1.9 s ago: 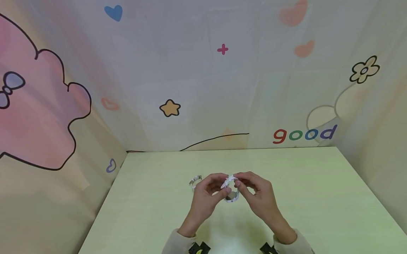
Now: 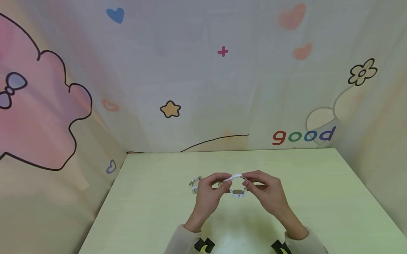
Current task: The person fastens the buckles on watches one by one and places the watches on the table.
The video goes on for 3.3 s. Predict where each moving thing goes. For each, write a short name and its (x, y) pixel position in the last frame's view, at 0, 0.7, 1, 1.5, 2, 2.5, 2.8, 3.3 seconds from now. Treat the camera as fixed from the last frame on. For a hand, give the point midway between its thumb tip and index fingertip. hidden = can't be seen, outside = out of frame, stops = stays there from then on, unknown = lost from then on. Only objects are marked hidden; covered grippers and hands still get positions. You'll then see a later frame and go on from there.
white wristwatch: (238, 186) (249, 180) (253, 179) (261, 179) (266, 182) (266, 182) (262, 184) (258, 183)
left hand: (232, 176) (244, 170) (248, 170) (256, 171) (260, 173) (259, 175) (256, 176) (252, 174)
right hand: (243, 176) (255, 171) (260, 172) (266, 172) (269, 172) (267, 172) (264, 174) (261, 174)

